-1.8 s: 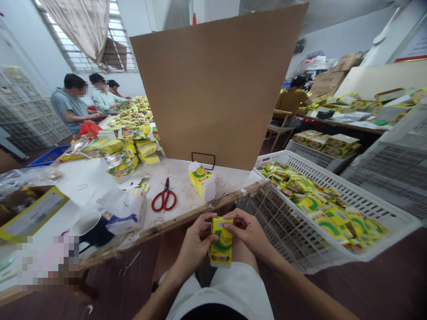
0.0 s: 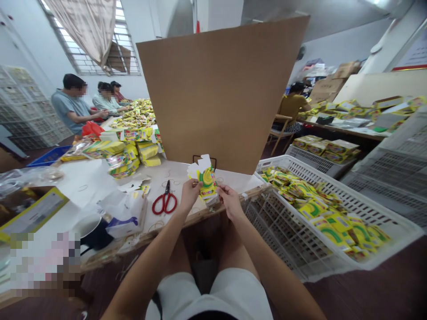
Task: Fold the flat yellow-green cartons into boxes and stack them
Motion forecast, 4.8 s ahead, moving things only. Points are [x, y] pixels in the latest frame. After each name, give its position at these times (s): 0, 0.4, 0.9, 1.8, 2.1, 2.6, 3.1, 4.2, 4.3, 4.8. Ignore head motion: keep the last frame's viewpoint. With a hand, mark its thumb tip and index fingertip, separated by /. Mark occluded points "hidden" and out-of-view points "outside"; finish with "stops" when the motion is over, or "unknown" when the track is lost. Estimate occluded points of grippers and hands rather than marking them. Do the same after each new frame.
yellow-green carton: [207, 178] [214, 186] [202, 228] [210, 247] [209, 249] [209, 248] [228, 233] hidden hidden hidden
yellow-green carton: hidden hidden [204, 183] [204, 183] [204, 183] [204, 183] [204, 183] [206, 228] [206, 228] [206, 224]
left hand: [205, 181]/[204, 184] [209, 191]/[210, 192] [200, 221]/[205, 216] [208, 244]/[201, 226] [207, 243]/[203, 224] [207, 239]/[204, 221] [217, 226]/[215, 209] [201, 222]/[211, 218] [204, 225]/[211, 218] [205, 224]/[198, 212]
right hand: [216, 187]/[216, 187] [224, 193]/[223, 190] [209, 227]/[206, 227] [216, 229]/[210, 231] [219, 227]/[211, 224] [212, 235]/[211, 222] [242, 214]/[236, 207] [214, 230]/[213, 229] [214, 230]/[212, 229] [210, 230]/[213, 228]

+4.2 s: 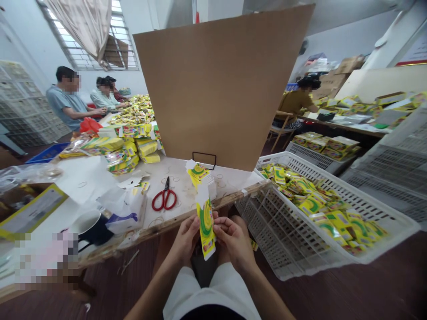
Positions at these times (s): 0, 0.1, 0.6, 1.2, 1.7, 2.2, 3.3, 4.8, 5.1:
yellow-green carton: [206, 222] [206, 223] [206, 218] [213, 237] [214, 240] [213, 241] [229, 223] hidden hidden
yellow-green carton: [198, 172] [198, 172] [198, 172] [198, 172] [198, 172] [198, 172] [198, 172] [211, 181] [202, 210]
left hand: [201, 216]/[211, 213] [204, 219]/[211, 213] [205, 219]/[198, 207] [211, 235]/[201, 212] [213, 236]/[211, 217] [212, 235]/[209, 214] [220, 225]/[218, 206] [197, 189]/[200, 184] [196, 205]/[205, 201]
right hand: [214, 225]/[213, 223] [214, 225]/[212, 223] [210, 224]/[213, 223] [219, 220]/[215, 214] [216, 227]/[212, 213] [215, 230]/[213, 215] [241, 209]/[237, 205] [218, 188]/[216, 190] [211, 217]/[209, 217]

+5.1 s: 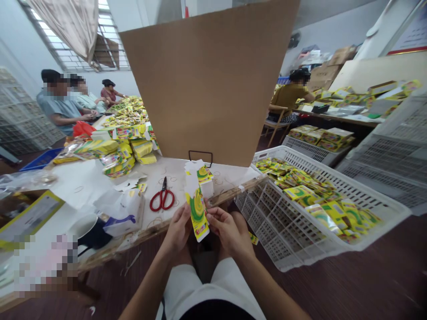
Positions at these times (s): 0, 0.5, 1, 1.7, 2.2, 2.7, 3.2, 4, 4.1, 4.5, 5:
yellow-green carton: [197, 209] [197, 217] [202, 236] [209, 242] [208, 243] [208, 240] [208, 238] hidden hidden hidden hidden
yellow-green carton: [203, 174] [203, 174] [203, 174] [203, 174] [203, 174] [203, 174] [203, 174] [203, 174] [203, 174] [212, 180] [202, 213]
left hand: [191, 204]/[201, 200] [195, 213]/[192, 205] [201, 238]/[195, 218] [206, 240]/[195, 213] [207, 237]/[205, 220] [209, 236]/[206, 218] [208, 236]/[204, 217] [211, 193]/[203, 175] [210, 188]/[204, 172] [207, 195]/[214, 187] [197, 210]/[206, 204]
right hand: [207, 215]/[206, 215] [204, 221]/[203, 227] [211, 236]/[206, 211] [214, 221]/[211, 208] [210, 233]/[207, 220] [212, 232]/[209, 218] [212, 228]/[208, 215] [270, 187]/[270, 182] [260, 193]/[258, 190] [222, 186]/[220, 191] [212, 223]/[211, 217]

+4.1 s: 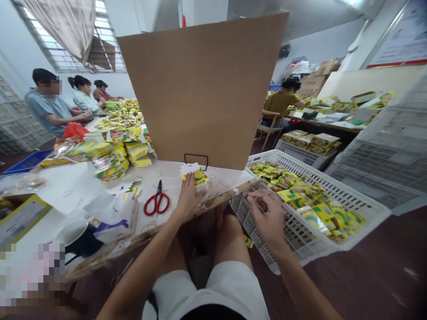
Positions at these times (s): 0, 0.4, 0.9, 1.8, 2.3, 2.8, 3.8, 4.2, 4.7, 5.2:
yellow-green carton: [198, 178] [207, 184] [197, 217] [207, 237] [211, 245] [210, 244] hidden hidden hidden hidden
yellow-green carton: hidden hidden hidden [197, 181] [197, 181] [197, 181] [195, 180] [217, 201] [202, 223] [200, 220]
left hand: [205, 192]/[199, 176] [203, 199]/[209, 191] [192, 214]/[201, 208] [204, 237]/[200, 219] [210, 245]/[202, 216] [208, 240]/[206, 219] [205, 190]/[206, 186] [211, 227]/[215, 215] [201, 221]/[207, 211] [204, 219]/[205, 210]
right hand: [254, 196]/[252, 194] [217, 190]/[215, 194] [207, 227]/[206, 221] [212, 233]/[212, 212] [217, 225]/[214, 210] unknown

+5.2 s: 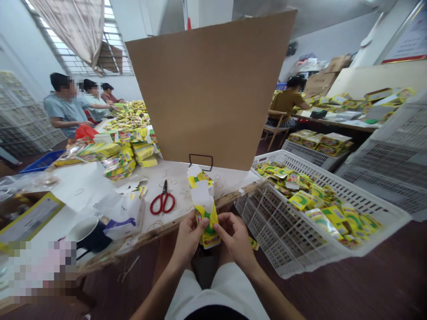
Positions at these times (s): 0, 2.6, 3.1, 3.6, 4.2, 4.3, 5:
yellow-green carton: [206, 219] [217, 241] [215, 241] [218, 241] [282, 160] [295, 167] hidden
yellow-green carton: [199, 177] [199, 177] [199, 177] [199, 177] [199, 177] [199, 177] [201, 204]
left hand: [210, 218]/[210, 210] [217, 240]/[212, 217] [217, 239]/[211, 214] [217, 238]/[211, 215] [212, 224]/[202, 201] [211, 224]/[203, 204] [192, 209]/[195, 201]
right hand: [215, 224]/[217, 221] [228, 218]/[218, 217] unknown

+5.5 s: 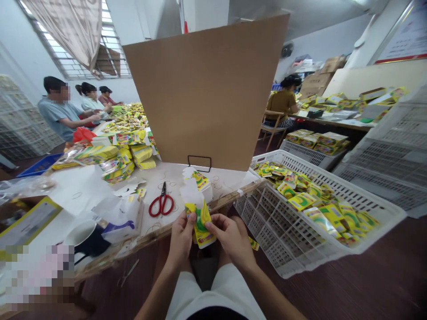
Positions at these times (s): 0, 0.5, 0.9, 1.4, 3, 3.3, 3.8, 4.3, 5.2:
yellow-green carton: [199, 219] [204, 222] [210, 239] [210, 240] hidden hidden hidden hidden hidden
yellow-green carton: [199, 180] [199, 180] [199, 180] [199, 180] [195, 180] [193, 181] [198, 223] [199, 226] [206, 234]
left hand: [197, 213]/[201, 209] [203, 224]/[195, 202] [210, 241]/[204, 224] [209, 236]/[206, 215] [203, 225]/[197, 209] [192, 215]/[189, 205] [193, 221]/[193, 201] [195, 219]/[200, 210] [203, 231]/[199, 216]
right hand: [207, 223]/[208, 223] [210, 223]/[212, 203] [212, 226]/[212, 227] [219, 218]/[210, 217] [200, 181]/[205, 178] [205, 184]/[205, 182] unknown

